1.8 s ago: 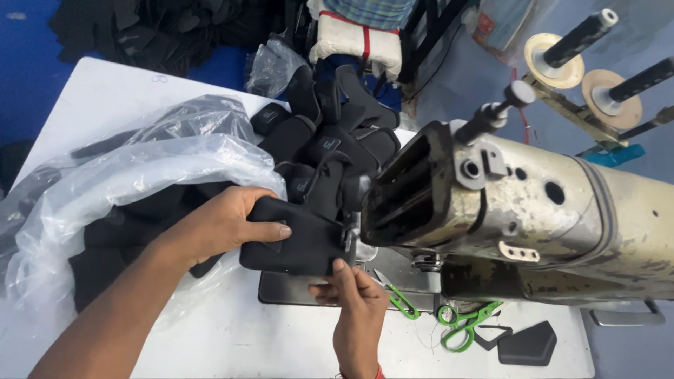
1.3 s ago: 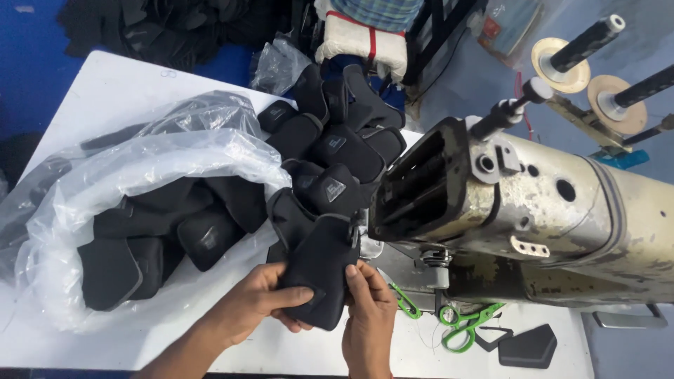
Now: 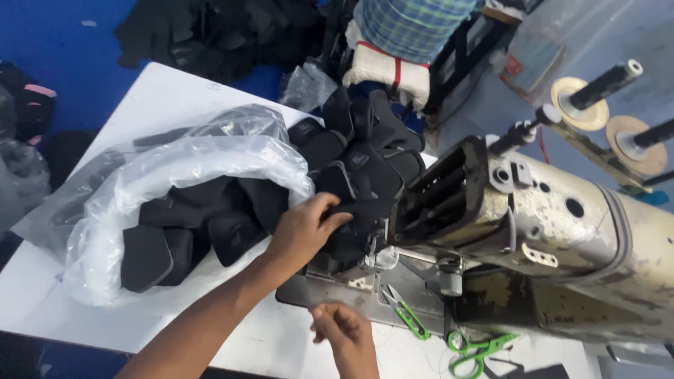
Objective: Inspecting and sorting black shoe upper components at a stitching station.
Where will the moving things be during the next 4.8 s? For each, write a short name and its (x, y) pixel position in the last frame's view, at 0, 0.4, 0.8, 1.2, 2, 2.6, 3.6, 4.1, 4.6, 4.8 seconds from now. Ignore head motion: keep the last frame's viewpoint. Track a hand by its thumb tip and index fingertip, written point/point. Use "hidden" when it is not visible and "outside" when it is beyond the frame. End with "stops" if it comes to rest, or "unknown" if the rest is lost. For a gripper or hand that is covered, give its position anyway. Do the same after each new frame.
black padded shoe piece: hidden (237, 191) (267, 296) (334, 295) (364, 293) (354, 267) (348, 229) (323, 238) (331, 275) (336, 269)
left hand: (349, 217)/(335, 204) (256, 188)/(228, 164) (225, 295)/(232, 280) (289, 272)/(318, 251) (362, 284)/(360, 271) (359, 239)/(358, 236) (364, 211)/(366, 201) (319, 236)/(321, 221) (325, 301)/(331, 283) (331, 286)/(336, 275)
right hand: (319, 312)/(313, 314) (309, 318)/(305, 320) (350, 309)/(311, 304) (359, 316)/(359, 306) (388, 315)/(381, 310) (372, 285)/(359, 288) (345, 258)/(327, 264) (366, 266)/(351, 277) (365, 276)/(355, 268) (356, 295)/(351, 283)

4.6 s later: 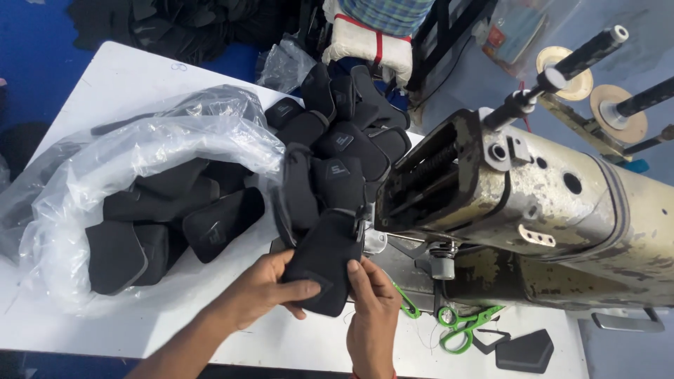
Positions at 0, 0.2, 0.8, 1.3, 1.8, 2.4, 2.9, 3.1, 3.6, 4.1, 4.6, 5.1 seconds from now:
black padded shoe piece: (321, 263) (326, 257) (333, 224) (349, 206) (322, 227) stops
black padded shoe piece: (223, 223) (223, 223) (223, 223) (223, 223) (230, 229) (238, 236) (296, 290) (306, 291) (343, 282) (341, 266) (339, 253) (341, 221)
left hand: (316, 290)/(322, 272) (322, 275)/(326, 263) (328, 243)/(328, 235) (347, 190)/(351, 163) (293, 235)/(284, 231) (237, 259)/(214, 226) (267, 285)/(280, 258) (289, 281)/(295, 268) (338, 277)/(340, 264) (345, 242)/(337, 244) (348, 231)/(345, 222) (356, 201)/(356, 187)
right hand: (356, 264)/(346, 255) (347, 283)/(342, 271) (353, 264)/(340, 273) (293, 310)/(286, 312) (301, 357)/(296, 355) (292, 340)/(289, 334) (342, 313)/(344, 290) (361, 315)/(358, 293) (373, 299)/(364, 305) (365, 282)/(354, 289) (352, 276)/(338, 279) (341, 251)/(327, 259)

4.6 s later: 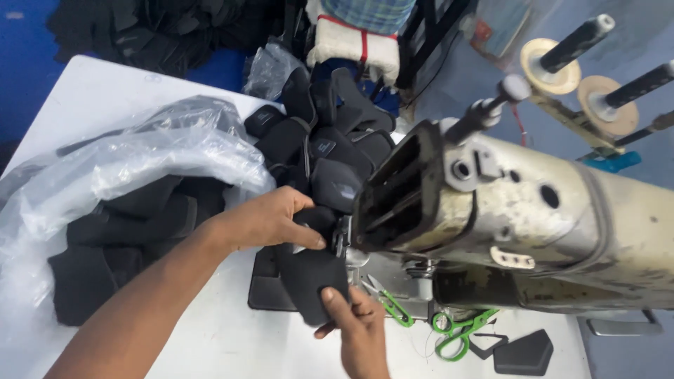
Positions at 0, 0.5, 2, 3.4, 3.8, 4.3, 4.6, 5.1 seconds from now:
black padded shoe piece: (314, 268) (316, 234) (308, 256) (326, 223) stops
black padded shoe piece: hidden hidden (133, 201) (142, 244) (295, 310) (309, 319) (311, 314) (325, 300)
left hand: (320, 246)/(319, 235) (329, 213)/(330, 197) (300, 273)/(307, 265) (159, 238)/(147, 222) (264, 320)/(274, 280) (294, 320)/(294, 294) (291, 317)/(301, 287) (315, 289)/(322, 267)
right hand: (327, 292)/(315, 295) (314, 267)/(301, 275) (327, 299)/(321, 300) (310, 322)/(305, 320) (324, 337)/(329, 316) (344, 339)/(346, 305) (351, 337)/(352, 310) (351, 329)/(349, 317)

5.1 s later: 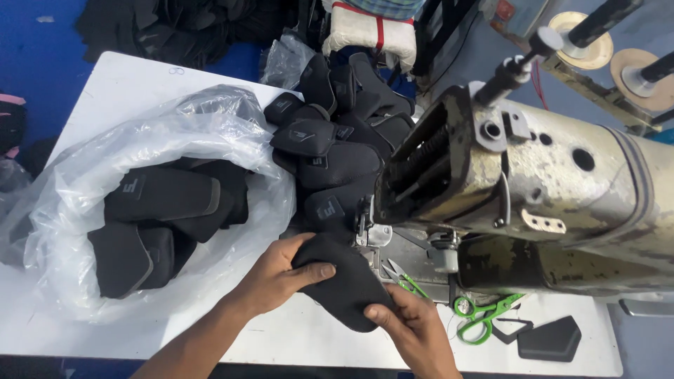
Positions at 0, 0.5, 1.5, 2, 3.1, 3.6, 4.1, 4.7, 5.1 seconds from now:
black padded shoe piece: (342, 282) (343, 263) (330, 211) (303, 223) (326, 227) (338, 212) (343, 200) stops
black padded shoe piece: (163, 195) (163, 195) (163, 195) (163, 195) (163, 195) (163, 195) (158, 197) (309, 284) (337, 289)
left hand: (333, 270)/(338, 251) (341, 237)/(335, 242) (342, 189)/(344, 179) (294, 222)/(296, 211) (325, 243)/(330, 235) (325, 223)/(328, 211) (156, 188)/(115, 171) (287, 293)/(300, 259) (330, 291)/(336, 271)
right hand: (369, 311)/(366, 300) (367, 283)/(358, 277) (332, 248)/(320, 255) (352, 250)/(337, 253) (346, 266)/(345, 263) (334, 265)/(333, 276) (357, 291)/(353, 295) (350, 318)/(354, 285) (370, 308)/(362, 295)

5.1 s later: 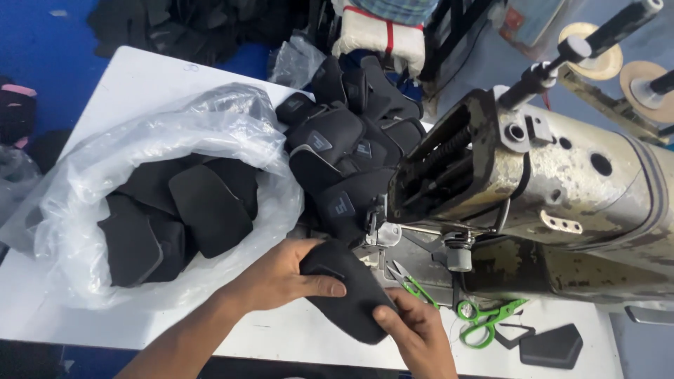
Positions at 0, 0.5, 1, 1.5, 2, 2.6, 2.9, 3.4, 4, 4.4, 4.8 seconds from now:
black padded shoe piece: (348, 291) (349, 258) (346, 246) (346, 217) (318, 223) (327, 276) (337, 264) (341, 242) (355, 206) stops
black padded shoe piece: (211, 208) (211, 208) (211, 208) (211, 208) (211, 208) (211, 208) (211, 208) (211, 208) (187, 208) (260, 265) (318, 303)
left hand: (342, 293)/(346, 273) (352, 237)/(350, 237) (355, 226)/(351, 222) (361, 199)/(360, 190) (318, 221)/(314, 205) (326, 286)/(333, 283) (340, 263)/(347, 261) (340, 249)/(342, 238) (244, 192)/(221, 176) (266, 297)/(270, 282) (311, 290)/(299, 248)
right hand: (379, 310)/(370, 297) (373, 276)/(364, 275) (358, 269)/(346, 276) (347, 247)/(332, 255) (365, 251)/(348, 263) (367, 260)/(358, 256) (365, 274)/(360, 268) (363, 269)/(356, 276) (359, 289)/(355, 292) (341, 288)/(317, 282) (352, 327)/(364, 285)

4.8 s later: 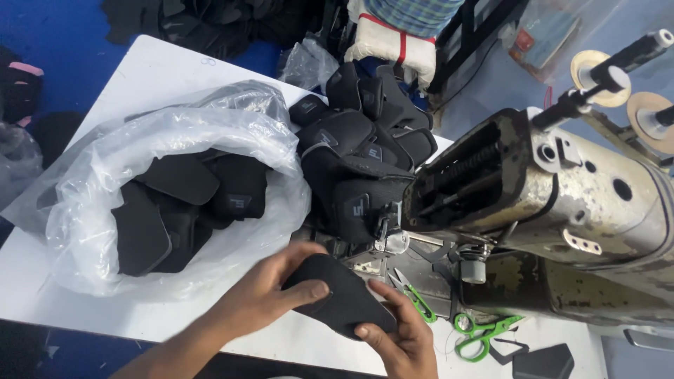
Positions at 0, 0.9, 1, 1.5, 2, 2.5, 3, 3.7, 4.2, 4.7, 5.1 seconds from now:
black padded shoe piece: (339, 297) (369, 272) (367, 260) (367, 240) (367, 214) (348, 206) (332, 243) (353, 259) (352, 237) (357, 215) (357, 215)
left hand: (326, 284)/(315, 243) (364, 264)/(362, 256) (364, 246)/(361, 245) (368, 225)/(355, 225) (380, 201)/(376, 193) (348, 199)/(349, 183) (322, 240)/(316, 205) (354, 253)/(352, 241) (356, 227)/(350, 206) (298, 198)/(301, 188) (211, 196)/(214, 179)
right hand: (360, 326)/(373, 285) (387, 298)/(378, 302) (386, 284)/(375, 289) (379, 268)/(362, 278) (363, 252)/(345, 259) (370, 251)/(352, 262) (373, 253)/(359, 256) (374, 278)/(367, 279) (366, 263)/(360, 272) (344, 292)/(338, 294) (339, 294)/(330, 298)

